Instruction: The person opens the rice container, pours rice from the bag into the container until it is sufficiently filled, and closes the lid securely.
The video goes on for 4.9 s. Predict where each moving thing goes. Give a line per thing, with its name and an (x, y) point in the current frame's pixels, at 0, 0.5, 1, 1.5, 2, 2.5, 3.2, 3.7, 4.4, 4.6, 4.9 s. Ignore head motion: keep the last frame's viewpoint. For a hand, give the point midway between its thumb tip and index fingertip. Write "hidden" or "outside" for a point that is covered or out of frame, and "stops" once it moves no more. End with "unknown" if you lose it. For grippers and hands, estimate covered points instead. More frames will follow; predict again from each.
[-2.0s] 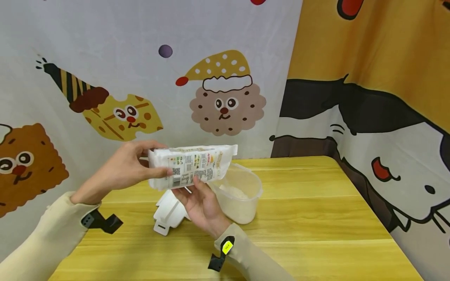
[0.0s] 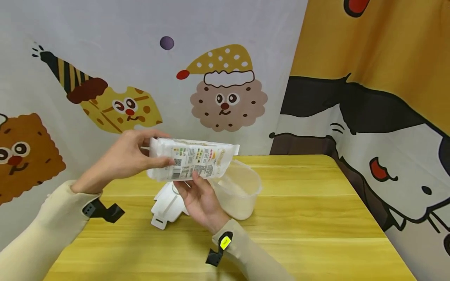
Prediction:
left hand: (174, 153) (176, 152) (176, 151) (177, 150) (180, 147) (182, 146) (184, 144) (180, 141) (179, 151) (182, 151) (184, 149)
right hand: (191, 166) (192, 165) (193, 166) (192, 165) (194, 164) (195, 164) (196, 163) (196, 163) (199, 165) (200, 165) (195, 173)

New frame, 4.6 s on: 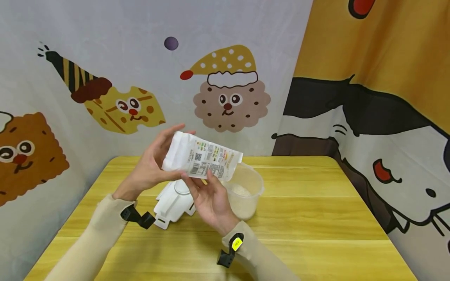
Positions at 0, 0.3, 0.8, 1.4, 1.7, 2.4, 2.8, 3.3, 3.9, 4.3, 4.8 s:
white printed rice bag: (202, 158) (202, 156) (202, 152) (204, 151) (211, 151) (228, 150) (232, 152) (230, 152) (231, 152) (227, 154) (222, 153)
left hand: (186, 150) (188, 148) (195, 145) (202, 141) (216, 145) (230, 150) (232, 154) (229, 151) (230, 163) (230, 162) (226, 162)
right hand: (203, 165) (199, 172) (209, 186) (238, 164) (232, 160) (236, 155) (240, 155) (237, 159) (239, 158) (238, 159) (240, 163)

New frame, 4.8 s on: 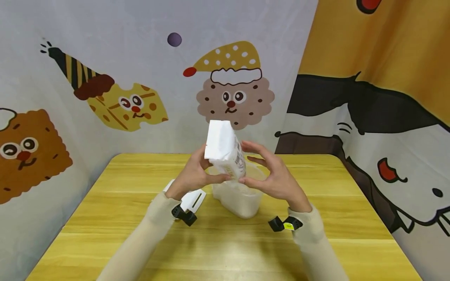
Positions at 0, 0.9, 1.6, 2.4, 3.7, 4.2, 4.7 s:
white printed rice bag: (226, 151) (216, 145) (201, 140) (182, 151) (145, 181) (140, 191) (136, 197)
left hand: (230, 160) (218, 152) (201, 146) (176, 154) (144, 178) (138, 188) (135, 194)
right hand: (243, 162) (256, 179) (251, 186) (252, 187) unknown

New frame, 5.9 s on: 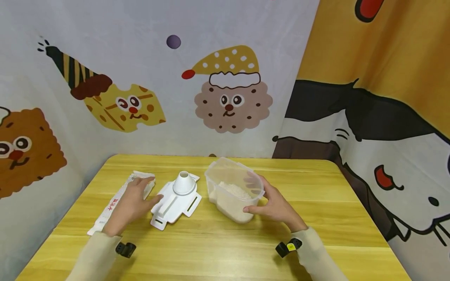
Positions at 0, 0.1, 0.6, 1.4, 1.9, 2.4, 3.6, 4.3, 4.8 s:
white container lid with spout: (176, 199) (176, 199) (176, 199) (177, 199) (177, 196) (175, 181) (189, 161) (209, 158) (228, 168)
left hand: (158, 188) (161, 189) (173, 198) (171, 203) (169, 197) (164, 183) (175, 159) (194, 153) (211, 156)

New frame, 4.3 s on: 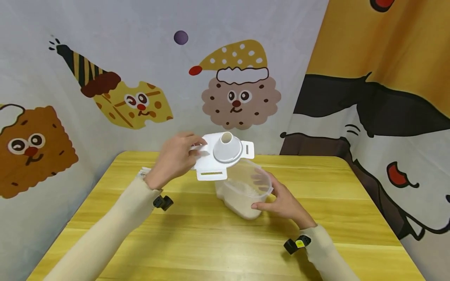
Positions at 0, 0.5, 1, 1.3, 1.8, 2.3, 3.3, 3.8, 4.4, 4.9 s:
white container lid with spout: (217, 155) (236, 165) (246, 172) (248, 177) stops
left hand: (202, 150) (219, 153) (233, 159) (238, 162) (237, 164) (238, 164) (237, 163) (238, 164) (237, 163) (239, 171)

